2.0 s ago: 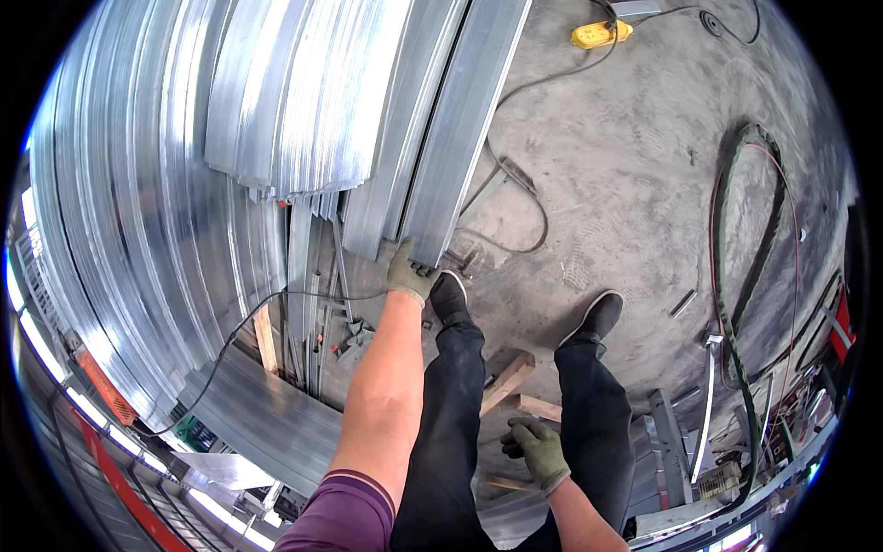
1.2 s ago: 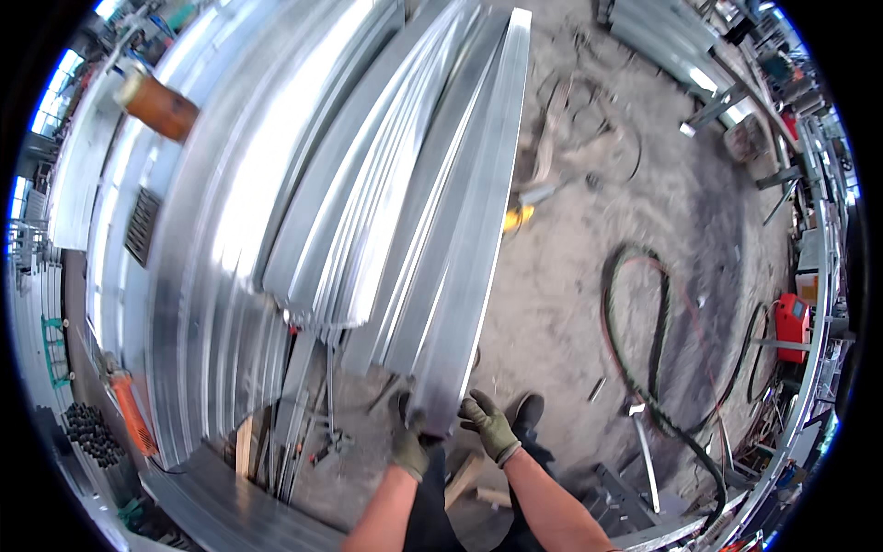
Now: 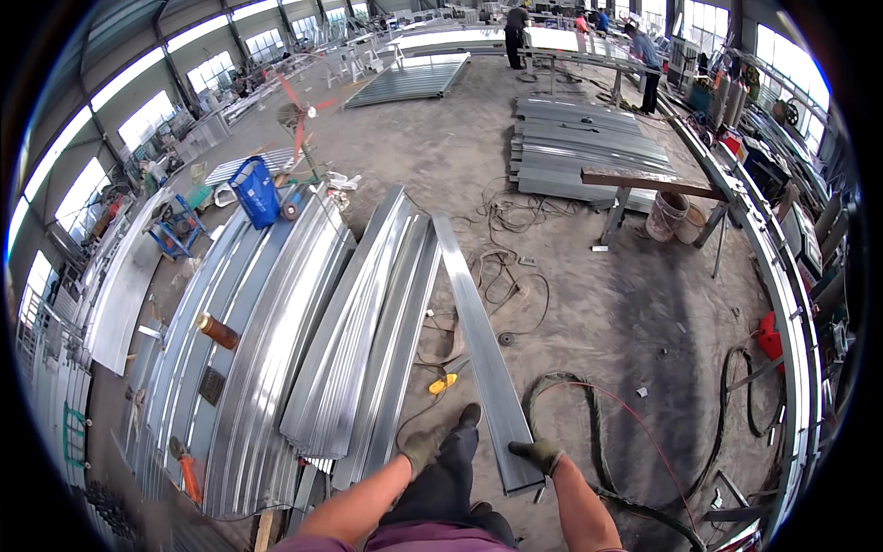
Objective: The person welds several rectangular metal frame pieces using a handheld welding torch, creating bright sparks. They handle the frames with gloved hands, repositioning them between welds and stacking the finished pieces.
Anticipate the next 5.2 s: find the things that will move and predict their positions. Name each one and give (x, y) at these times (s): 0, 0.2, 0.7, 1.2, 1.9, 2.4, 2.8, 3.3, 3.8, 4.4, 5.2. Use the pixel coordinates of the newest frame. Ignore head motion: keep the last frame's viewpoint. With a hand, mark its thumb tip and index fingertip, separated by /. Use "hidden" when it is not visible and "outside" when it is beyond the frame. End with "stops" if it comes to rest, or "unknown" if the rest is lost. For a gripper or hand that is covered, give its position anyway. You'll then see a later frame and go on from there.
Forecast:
long galvanized steel channel: (473, 328) (492, 330) (477, 327) (505, 348) (661, 246) (688, 290) (731, 271) (760, 281) (765, 286) (766, 276) (770, 286)
left hand: (441, 425)/(443, 440) (456, 380)/(455, 399) (453, 298)/(457, 320) (478, 340)/(498, 354) (652, 236)/(674, 253) (682, 261)/(693, 271) (732, 301)/(738, 302) (759, 322)/(765, 326) (762, 334)/(767, 336) (761, 304)/(769, 317) (780, 307)/(777, 314)
right hand: (510, 448)/(519, 451) (528, 461)/(534, 462) (525, 454)/(540, 467) (571, 537)/(591, 539) (695, 412)/(704, 406) (704, 462)/(706, 457) (757, 406)/(753, 410) (773, 372)/(763, 373) (791, 358)/(781, 365) (797, 332)/(787, 341) (795, 343)/(785, 353)

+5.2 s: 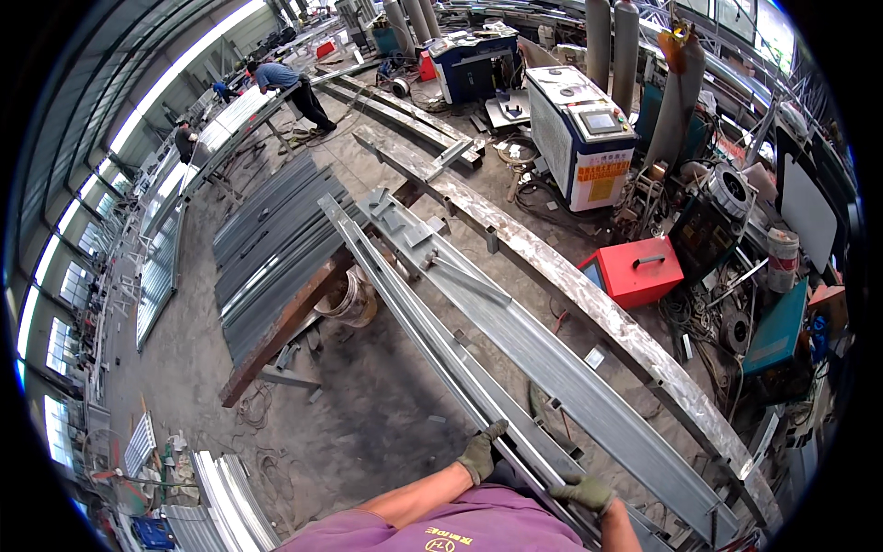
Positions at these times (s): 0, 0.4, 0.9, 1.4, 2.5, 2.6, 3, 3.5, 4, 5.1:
long galvanized steel channel: (465, 402) (498, 438) (488, 456) (479, 459) (466, 417) (467, 414) (468, 407) (465, 402) (468, 414) (490, 416)
long galvanized steel channel: (477, 391) (512, 422) (510, 438) (505, 440) (493, 398) stops
left hand: (504, 423)/(510, 425) (494, 415)/(512, 422) (465, 404)/(474, 419) (456, 406)/(463, 420) (503, 438)/(507, 436) (503, 437)/(507, 435) (507, 429)/(510, 429) (500, 428)/(505, 429) (497, 432)/(482, 451) (513, 422)/(505, 435)
right hand: (548, 493)/(555, 477) (566, 481)/(573, 466) (548, 463)/(546, 455) (544, 462)/(544, 459) (587, 483)/(596, 470) (589, 485)/(600, 469) (557, 511)/(569, 492) (570, 497)/(578, 488) (565, 495)/(569, 488) (550, 515)/(565, 486)

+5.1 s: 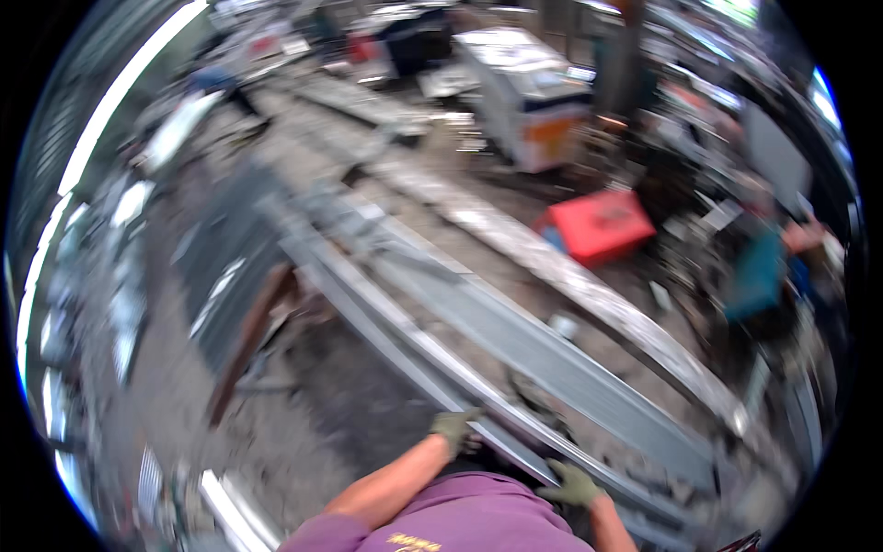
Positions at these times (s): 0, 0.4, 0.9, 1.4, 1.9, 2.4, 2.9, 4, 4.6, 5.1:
long galvanized steel channel: (455, 406) (500, 445) (508, 446) (528, 446) (572, 474) (584, 478) (599, 480) (608, 494) stops
long galvanized steel channel: (472, 382) (472, 382) (472, 382) (472, 382) (472, 382) (472, 382) (472, 382) (472, 382) (472, 382) (524, 417)
small rectangular metal end cap: hidden hidden hidden hidden hidden hidden hidden (646, 551) outside (684, 540)
left hand: (479, 408)/(476, 421) (458, 401)/(447, 417) (452, 394)/(440, 410) (426, 412)/(423, 429) (574, 464)/(585, 445) (626, 486)/(643, 461) (620, 475)/(635, 451) (619, 480)/(626, 469) (630, 483)/(633, 471) (626, 491)/(631, 476)
right hand: (539, 495)/(549, 462) (542, 478)/(543, 468) (556, 483)/(557, 479) (558, 478)/(560, 468) (610, 507)/(619, 496) outside outside outside outside (681, 549)/(687, 545)

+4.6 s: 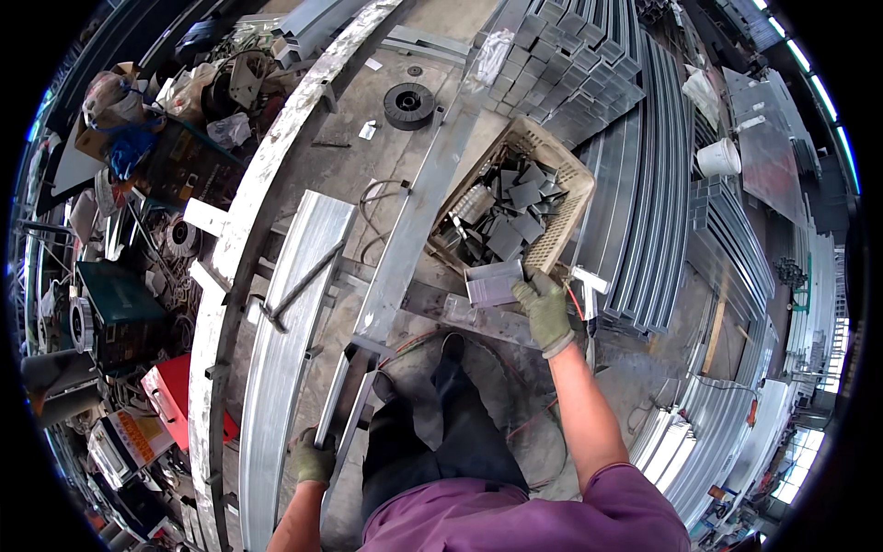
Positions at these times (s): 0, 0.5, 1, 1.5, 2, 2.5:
small rectangular metal end cap: (494, 284) (413, 336) (369, 356) stops
left hand: (330, 437)/(319, 431) (344, 436)/(328, 427) (345, 438)/(329, 421) (343, 442)/(328, 426) (346, 443)/(329, 426) (345, 449)/(329, 427)
right hand: (514, 284)/(513, 268) (430, 341)/(429, 316) (372, 366)/(372, 344) stops

